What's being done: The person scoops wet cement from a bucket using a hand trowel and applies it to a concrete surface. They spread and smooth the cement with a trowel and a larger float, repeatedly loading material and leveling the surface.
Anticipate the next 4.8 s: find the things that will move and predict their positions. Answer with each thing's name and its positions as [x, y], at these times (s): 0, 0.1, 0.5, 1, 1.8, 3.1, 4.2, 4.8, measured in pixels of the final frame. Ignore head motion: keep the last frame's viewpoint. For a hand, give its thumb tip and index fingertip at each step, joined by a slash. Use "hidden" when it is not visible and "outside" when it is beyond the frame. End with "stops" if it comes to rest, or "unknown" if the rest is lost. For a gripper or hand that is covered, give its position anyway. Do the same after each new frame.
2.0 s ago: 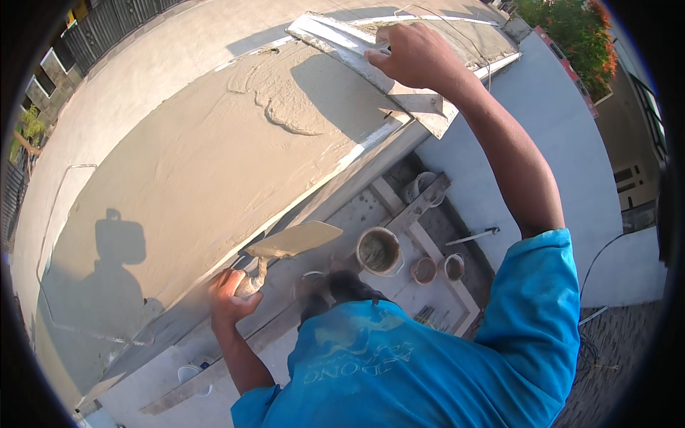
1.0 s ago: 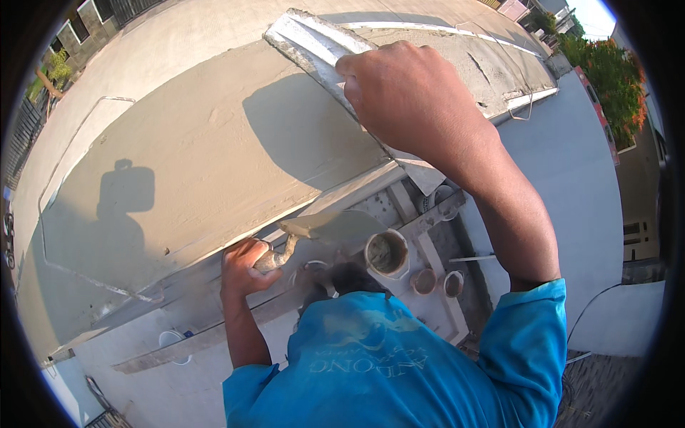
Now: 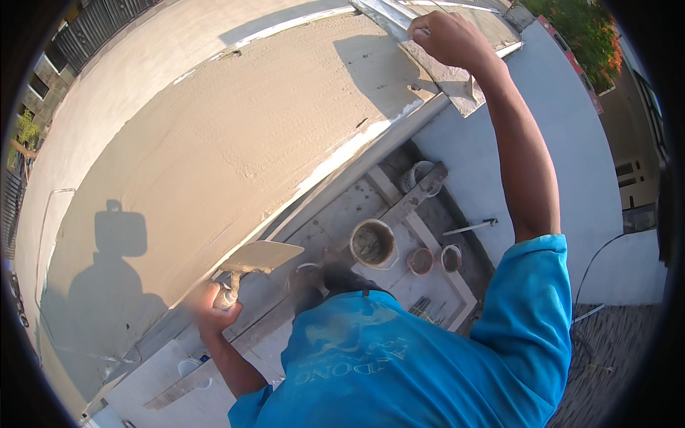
hand trowel with wooden handle: [248, 262] [246, 264] [245, 268] [245, 262] [247, 264] [368, 214] [474, 118] [328, 39]
long rectangular plastering float: [423, 48] [429, 45] [447, 40] [486, 36] [430, 38] [562, 145] [464, 89] [421, 17]
left hand: [233, 298]/[222, 291] [231, 298]/[220, 291] [228, 302]/[218, 295] [229, 299]/[219, 295] [231, 301]/[219, 292] [350, 296]/[345, 282] [471, 163]/[458, 141] [375, 78]/[341, 66]
right hand: [419, 32]/[412, 31] [426, 31]/[419, 30] [440, 24]/[435, 27] [484, 23]/[481, 17] [436, 21]/[433, 31] [561, 164]/[547, 122] [480, 108]/[475, 99] [449, 57]/[452, 23]

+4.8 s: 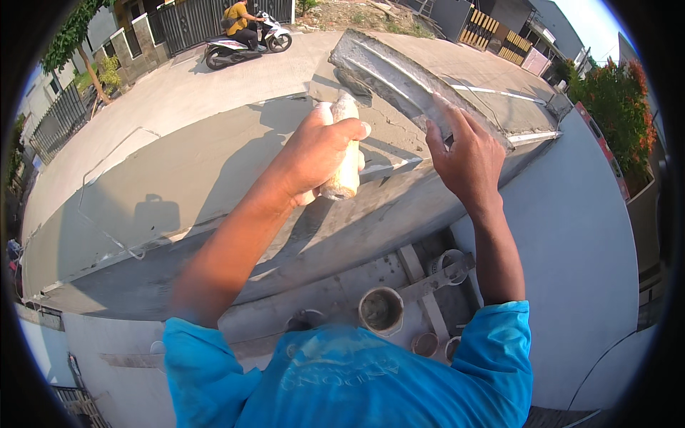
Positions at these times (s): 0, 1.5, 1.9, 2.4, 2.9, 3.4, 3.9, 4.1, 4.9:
hand trowel with wooden handle: [348, 102] [304, 272] [301, 268] [296, 276] [285, 286] [284, 282] [286, 286] stops
long rectangular plastering float: [417, 94] [434, 134] [471, 129] [427, 130] [357, 149] [445, 130] [372, 140] [301, 160] [385, 122]
left hand: [367, 127]/[356, 121] [269, 325]/[269, 302] [268, 321]/[269, 301] [262, 328]/[264, 307] [252, 335]/[254, 314] [250, 334]/[252, 315] stops
right hand: [436, 124]/[440, 98] [435, 121]/[440, 118] [473, 116]/[478, 118] [423, 112]/[432, 123] [351, 128]/[364, 124] [440, 114]/[451, 120] [361, 114]/[374, 125] [296, 132]/[314, 145] [378, 104]/[389, 106]

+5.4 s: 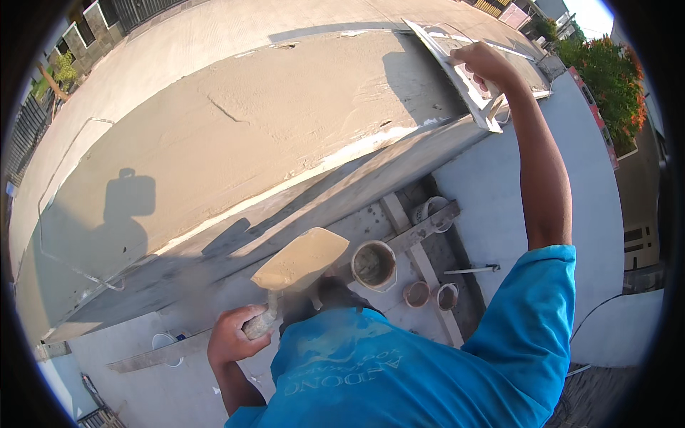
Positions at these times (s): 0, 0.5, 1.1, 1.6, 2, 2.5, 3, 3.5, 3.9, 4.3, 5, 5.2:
hand trowel with wooden handle: [289, 272] [278, 281] [258, 293] [253, 289] [256, 291] [274, 284] [314, 252] [349, 238] [329, 234] [310, 219] [366, 94] [366, 95]
long rectangular plastering float: [457, 75] [412, 75] [183, 166] [233, 160] [153, 188] [293, 109] [427, 74] [462, 72] [524, 78] [527, 116] [517, 131] [514, 125]
bent metal rod clamp: [494, 64] [494, 64] [494, 64] [494, 64] [494, 64] [494, 64] [494, 64] [494, 64] [494, 64] [494, 64] [493, 56] [440, 79]
left hand: [271, 336]/[267, 313] [252, 338]/[250, 313] [231, 346]/[231, 320] [234, 347]/[232, 321] [235, 342]/[236, 317] [245, 336]/[246, 310] [292, 316]/[285, 288] [338, 301]/[330, 281] [321, 295]/[315, 288] [319, 281]/[314, 276] [414, 194]/[400, 171] [414, 193]/[401, 171]
right hand: [455, 56]/[462, 70] [406, 49]/[415, 66] [164, 127]/[198, 137] [212, 126]/[237, 128] [127, 156]/[146, 160] [276, 82]/[282, 84] [426, 52]/[435, 64] [464, 56]/[472, 64] [527, 63]/[524, 63] [532, 119]/[524, 110] [523, 130]/[505, 105] [527, 131]/[514, 112]

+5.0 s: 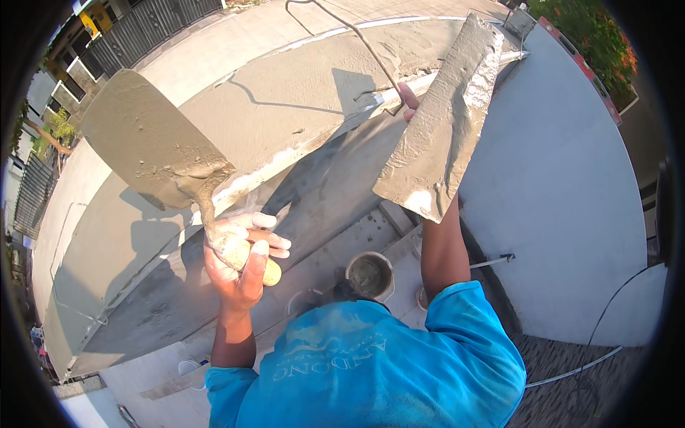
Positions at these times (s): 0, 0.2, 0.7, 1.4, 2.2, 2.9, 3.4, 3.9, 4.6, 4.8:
hand trowel with wooden handle: [182, 171] [185, 170] [182, 225] [183, 244] [197, 243] [193, 243] [187, 250] [196, 243] stops
long rectangular plastering float: [444, 118] [444, 110] [396, 56] [498, 89] [389, 68] [425, 59] [420, 58] [404, 69] [455, 59] [474, 69]
bent metal rod clamp: [359, 37] [285, 102] [271, 104] stops
left hand: [260, 245]/[243, 225] [264, 243]/[246, 223] [260, 281]/[241, 266] [252, 294]/[239, 279] [257, 293]/[241, 280] [256, 294]/[239, 280] [251, 298]/[235, 288] [258, 294]/[242, 283] stops
right hand: [455, 114]/[418, 89] [462, 113]/[442, 92] [399, 40]/[394, 36] [495, 79]/[489, 75] [387, 49]/[386, 52] [421, 43]/[416, 44] [418, 40]/[412, 39] [399, 52]/[401, 56] [448, 47]/[443, 47] [471, 53]/[470, 56]

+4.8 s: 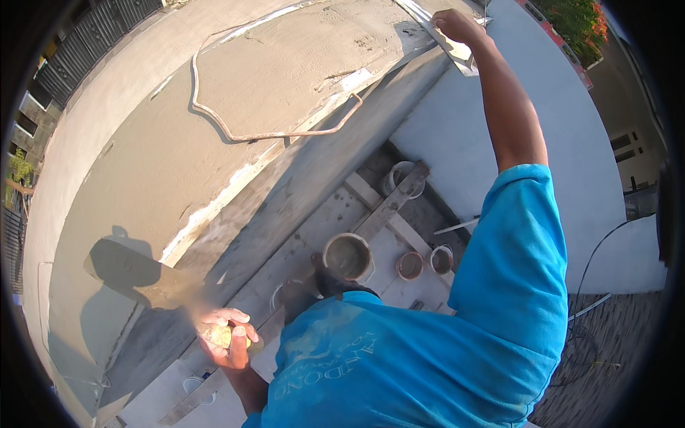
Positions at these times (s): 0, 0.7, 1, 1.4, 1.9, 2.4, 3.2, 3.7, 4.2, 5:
hand trowel with wooden handle: [163, 287] [175, 294] [169, 295] [169, 299] [349, 190] [450, 175] [439, 145] [460, 110] [338, 65] [210, 135]
long rectangular plastering float: [441, 37] [332, 48] [378, 30] [397, 18] [510, 82] [537, 132] [548, 126] [423, 151] [411, 76] [396, 66]
left hand: [238, 328]/[219, 317] [247, 332]/[226, 323] [243, 331]/[222, 322] [244, 334]/[224, 326] [343, 295]/[336, 270] [442, 222]/[441, 208] [424, 181]/[433, 172] [445, 172]/[449, 152] [394, 131]/[357, 99] [286, 238]/[225, 172]
right hand: [438, 21]/[436, 24] [333, 34]/[331, 36] [375, 13]/[370, 18] [391, 5]/[389, 7] [519, 89]/[504, 64] [521, 148]/[512, 125] [533, 144]/[523, 117] [435, 148]/[435, 133] [430, 127]/[440, 96] [417, 59]/[413, 40]

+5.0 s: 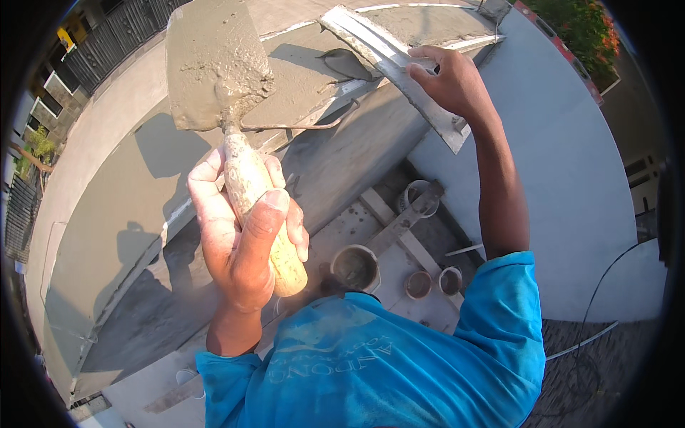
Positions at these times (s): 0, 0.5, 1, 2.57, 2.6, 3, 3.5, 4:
hand trowel with wooden handle: [227, 107] [167, 170] [166, 182] [160, 208] [162, 205] [184, 187] [260, 74] [299, 50]
long rectangular plastering float: [398, 75] [379, 66] [375, 45] [397, 44] [401, 44] [449, 44] [475, 62] [364, 78]
left hand: [276, 192]/[236, 143] [203, 285]/[175, 226] [212, 304]/[180, 254] [201, 310]/[175, 277] [203, 308]/[176, 276] [221, 301]/[187, 259] [294, 176]/[261, 131] [348, 142]/[310, 111]
right hand: [416, 68]/[414, 51] [405, 73]/[401, 52] [377, 37]/[379, 27] [390, 30]/[384, 30] [393, 29]/[388, 28] [443, 29]/[441, 32] [484, 109]/[483, 90] [379, 159]/[383, 138]

